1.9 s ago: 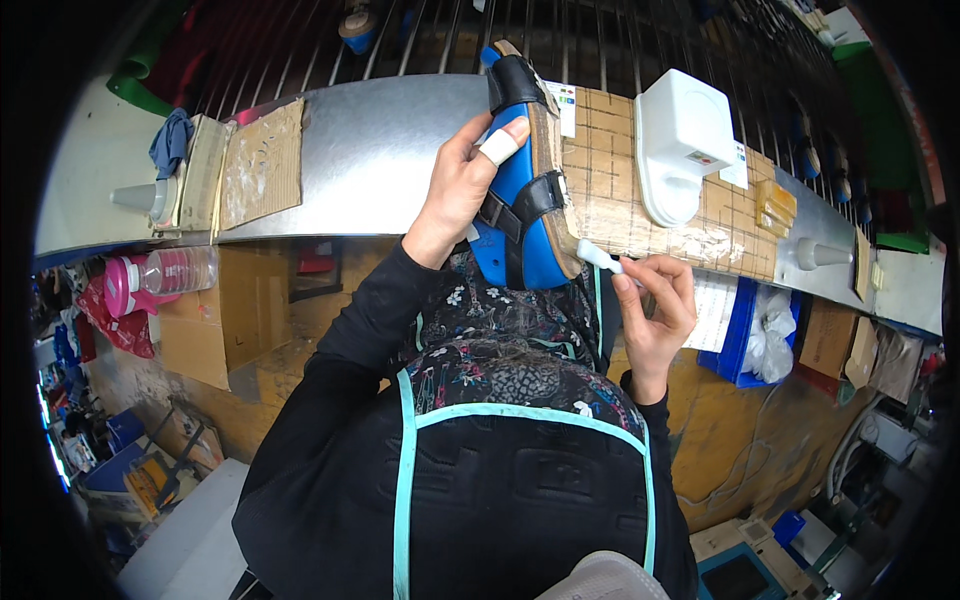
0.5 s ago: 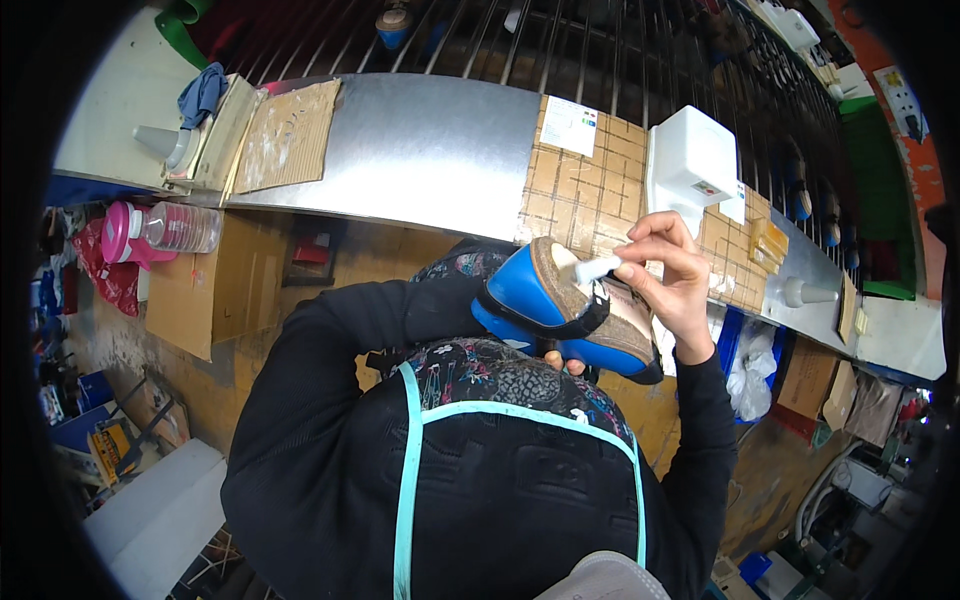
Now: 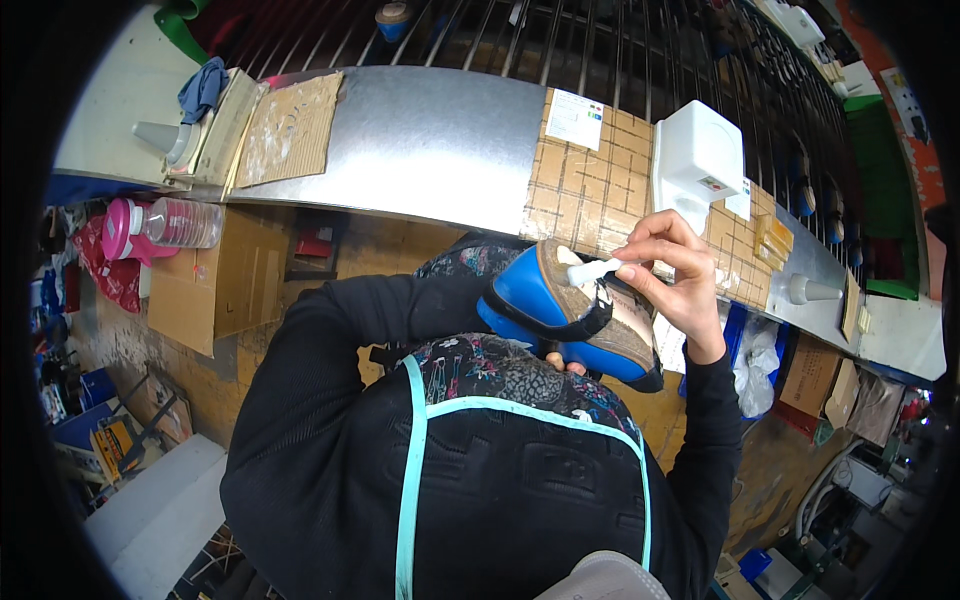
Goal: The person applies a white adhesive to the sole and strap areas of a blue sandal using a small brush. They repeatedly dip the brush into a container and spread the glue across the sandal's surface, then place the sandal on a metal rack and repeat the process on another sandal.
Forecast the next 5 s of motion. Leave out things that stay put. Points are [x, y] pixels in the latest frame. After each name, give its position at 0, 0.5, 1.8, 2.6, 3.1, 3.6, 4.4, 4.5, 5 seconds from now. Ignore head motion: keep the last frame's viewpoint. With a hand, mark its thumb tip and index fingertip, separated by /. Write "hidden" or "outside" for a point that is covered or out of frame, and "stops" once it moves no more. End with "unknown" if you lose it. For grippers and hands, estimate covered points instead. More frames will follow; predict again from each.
blue sandal with black straps: [570, 312] [574, 319] [573, 301] [531, 144] [570, 192] [586, 203] [564, 172] [569, 173] [521, 130]
small white glue brush: [609, 267] [599, 254] [672, 277] [670, 237] [703, 243] [700, 245] [641, 183] [667, 155] [558, 250]
left hand: [589, 265]/[619, 321] [580, 315]/[616, 271] [591, 248]/[619, 320] [466, 102]/[533, 120] [524, 142]/[575, 161] [550, 148]/[589, 175] [514, 124]/[577, 137] [516, 123]/[579, 136] [467, 92]/[536, 101]
right hand: [618, 272]/[618, 254] [612, 260]/[611, 243] [677, 284]/[679, 269] [639, 242]/[647, 235] [707, 256]/[709, 256] [703, 247]/[702, 243] [657, 190]/[670, 176] [668, 175]/[680, 163] [569, 255]/[580, 233]

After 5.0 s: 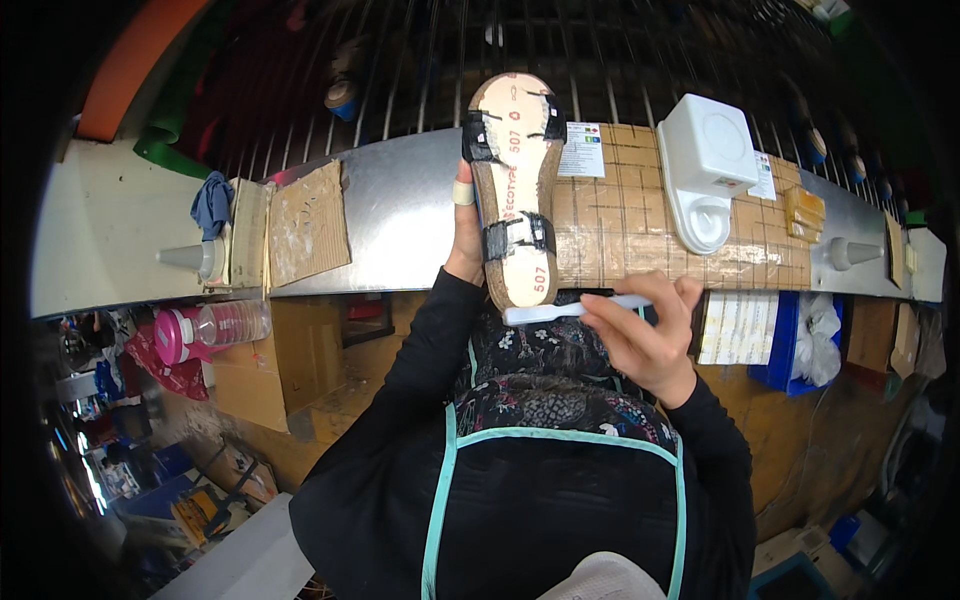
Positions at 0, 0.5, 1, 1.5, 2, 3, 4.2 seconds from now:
blue sandal with black straps: [514, 187] [523, 190] [554, 150] [595, 57] [577, 63] [592, 61] [592, 61]
small white glue brush: [573, 309] [596, 299] [732, 238] [740, 250] stops
blue sandal with black straps: [810, 142] [810, 142] [810, 142] [810, 142] [810, 142] [810, 142] [801, 125]
left hand: [453, 160]/[525, 145] [462, 152]/[527, 139] [500, 123]/[574, 144] [561, 51]/[610, 67] [554, 63]/[582, 69] outside [534, 213]/[581, 256]
right hand: [588, 305]/[592, 285] [604, 305]/[612, 288] [738, 254]/[742, 251] [799, 271]/[803, 270] [763, 265]/[782, 276] [796, 293]/[790, 276] [807, 151]/[816, 145]

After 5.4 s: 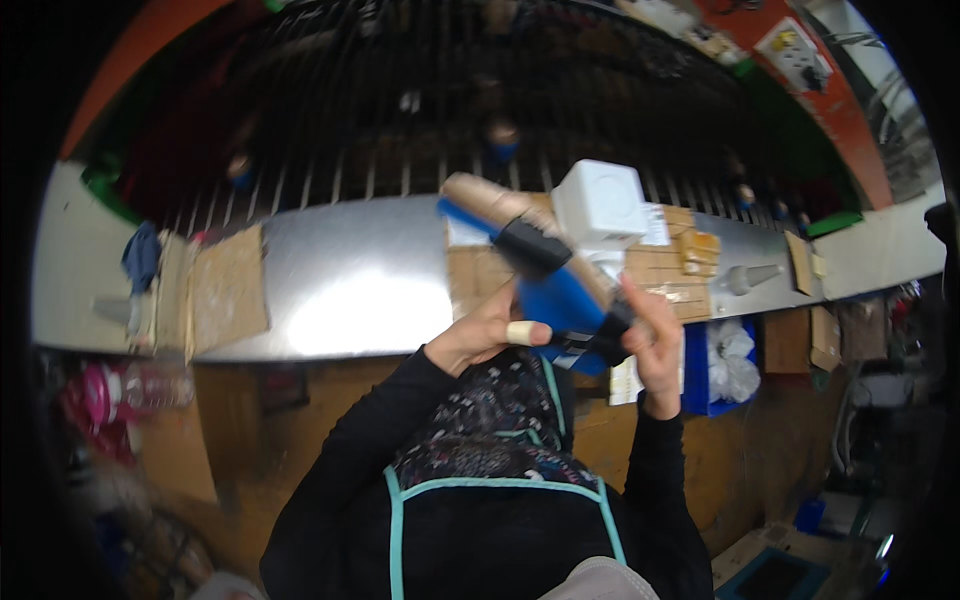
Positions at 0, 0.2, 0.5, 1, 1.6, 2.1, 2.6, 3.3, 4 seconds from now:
small white glue brush: [637, 295] [637, 295] [637, 295] [637, 295] [627, 288] [629, 286] [627, 295] [621, 309] [566, 258]
blue sandal with black straps: [537, 270] [461, 335] [458, 367] [475, 383] [403, 350] [371, 273] [382, 283] [504, 283] [498, 298]
left hand: [539, 333]/[552, 269] [475, 385]/[492, 325] [462, 433]/[490, 375] [471, 399]/[504, 359] [370, 428]/[383, 244] [359, 420]/[307, 236] [384, 309]/[347, 204] [508, 262]/[501, 235] [503, 296]/[492, 277]
right hand: [625, 332]/[627, 273] [519, 384]/[531, 291] [433, 367]/[441, 269] [474, 347]/[463, 281] [631, 295]/[639, 286] [640, 298]/[640, 289] [638, 297]/[637, 301] [616, 319]/[631, 306] [573, 280]/[577, 259]

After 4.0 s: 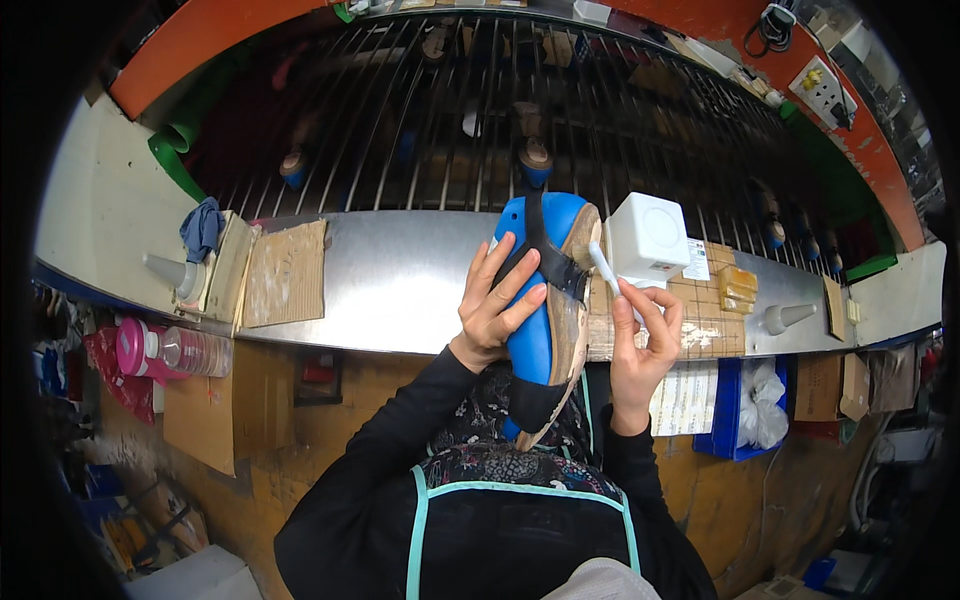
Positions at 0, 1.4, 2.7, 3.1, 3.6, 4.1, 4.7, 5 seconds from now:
small white glue brush: [612, 279] [636, 291] [640, 300] [638, 299] [632, 306] [607, 351] [604, 315] [607, 308]
blue sandal with black straps: [546, 312] [554, 322] [558, 329] [561, 318] [560, 313] [545, 293] [542, 306] [540, 304]
left hand: [551, 309]/[544, 288] [555, 315]/[559, 297] [564, 322]/[569, 297] [566, 308]/[571, 286] [572, 297]/[560, 275] [558, 278]/[539, 261] [544, 294]/[544, 284] [543, 291]/[547, 284]
right hand: [617, 300]/[622, 280] [643, 308]/[650, 290] [650, 315]/[655, 296] [650, 312]/[652, 293] [640, 316]/[646, 297] [613, 360]/[613, 344] [612, 335]/[617, 316] [611, 328]/[623, 308]

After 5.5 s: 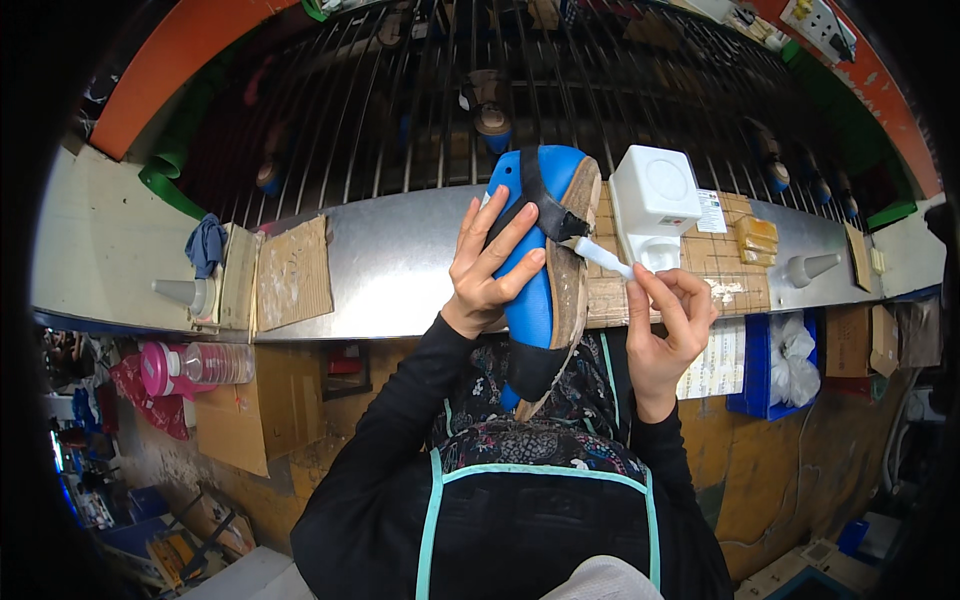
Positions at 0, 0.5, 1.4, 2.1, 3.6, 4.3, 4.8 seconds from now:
small white glue brush: [621, 268] [623, 277] [630, 272] [620, 297] [601, 306] [609, 297] [618, 304]
blue sandal with black straps: [545, 276] [549, 280] [554, 280] [548, 263] [531, 237] [525, 229] [529, 216]
left hand: [546, 263]/[545, 252] [554, 266]/[552, 254] [559, 260]/[559, 249] [554, 239]/[547, 225] [539, 218]/[509, 204] [535, 211]/[509, 193] [540, 198]/[515, 166]
right hand: [625, 286]/[636, 265] [636, 288]/[640, 269] [647, 283]/[648, 263] [627, 306]/[629, 287] [609, 324]/[610, 307] [614, 309]/[620, 290] [622, 315]/[627, 298]

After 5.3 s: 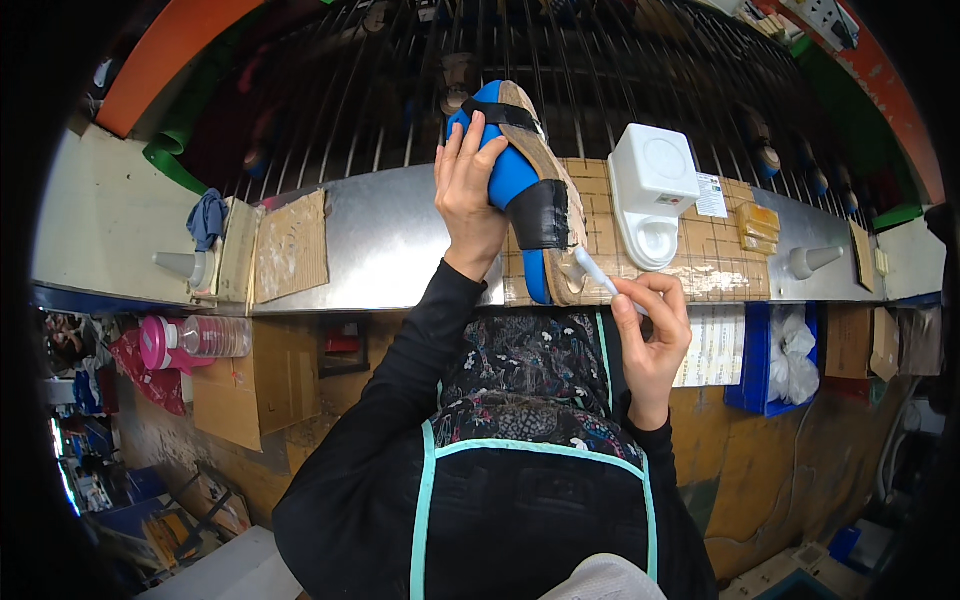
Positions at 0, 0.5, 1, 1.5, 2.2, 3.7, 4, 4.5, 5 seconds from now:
small white glue brush: [605, 280] [611, 276] [627, 274] [633, 234] [632, 225] [681, 269] [633, 226] [682, 265] [678, 250]
blue sandal with black straps: [525, 189] [524, 187] [550, 187] [569, 203] [583, 225] [561, 253] [577, 274] [567, 280] [470, 261]
left hand: [525, 170]/[509, 135] [523, 168]/[507, 135] [534, 176]/[523, 134] [559, 205]/[549, 164] [564, 306]/[591, 251] [548, 338]/[580, 294] [556, 354]/[592, 308] [548, 356]/[582, 291] [404, 221]/[503, 214]
right hand: [614, 297]/[617, 279] [615, 288]/[621, 269] [628, 285]/[633, 265] [634, 247]/[639, 226] [635, 235]/[636, 214] [681, 279]/[684, 264] [640, 237]/[642, 219] [682, 270]/[682, 259] [689, 259]/[691, 256]

